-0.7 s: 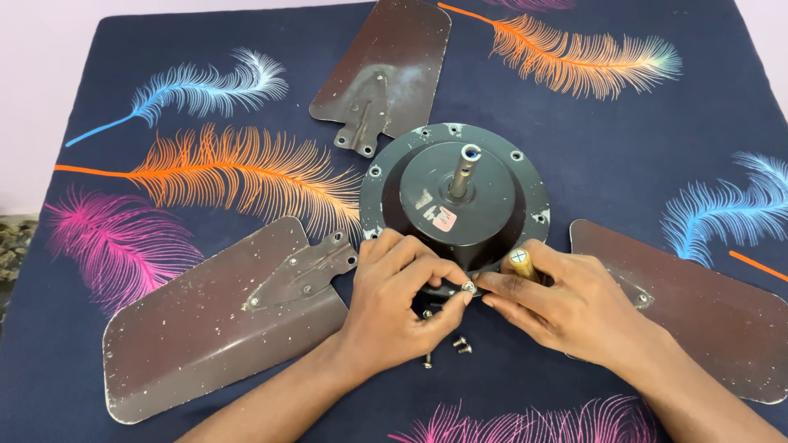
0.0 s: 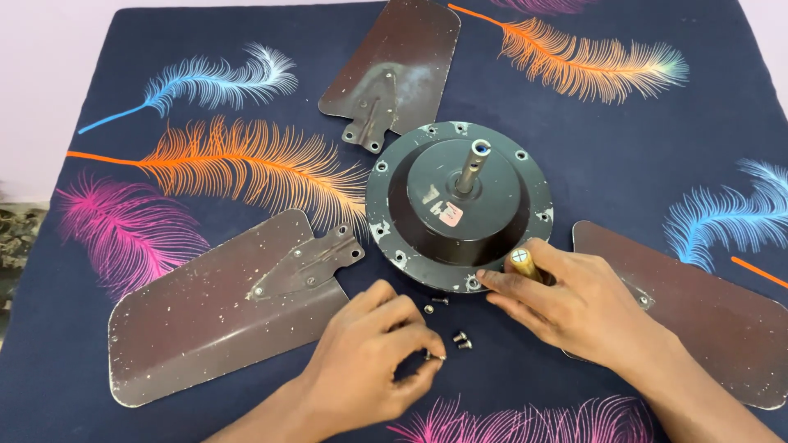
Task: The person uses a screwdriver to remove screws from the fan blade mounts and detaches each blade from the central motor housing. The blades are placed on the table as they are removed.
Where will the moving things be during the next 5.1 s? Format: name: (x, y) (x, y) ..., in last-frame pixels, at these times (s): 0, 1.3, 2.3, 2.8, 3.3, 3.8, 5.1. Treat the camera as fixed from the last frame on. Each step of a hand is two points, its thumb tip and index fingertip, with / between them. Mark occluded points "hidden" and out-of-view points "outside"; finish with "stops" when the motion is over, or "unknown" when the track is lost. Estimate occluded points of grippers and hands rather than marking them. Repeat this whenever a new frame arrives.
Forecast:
yellow-handled screwdriver: (524, 263) (533, 252) (577, 231) (592, 223) (584, 231) (578, 226) (570, 218)
round dark fan motor housing: (459, 206) (454, 204) (454, 203) (455, 196) (455, 197) (452, 194) (441, 207)
left hand: (431, 365)/(433, 351) (436, 347)/(427, 328) (495, 281)/(509, 264) (493, 283)/(479, 288) (491, 284)/(477, 290) (495, 278)/(481, 286) (515, 261)/(525, 203)
right hand: (496, 303)/(485, 276) (516, 298)/(494, 268) (587, 273)/(535, 215) (566, 264)/(545, 212) (574, 272)/(543, 221) (573, 267)/(540, 218) (558, 253)/(546, 204)

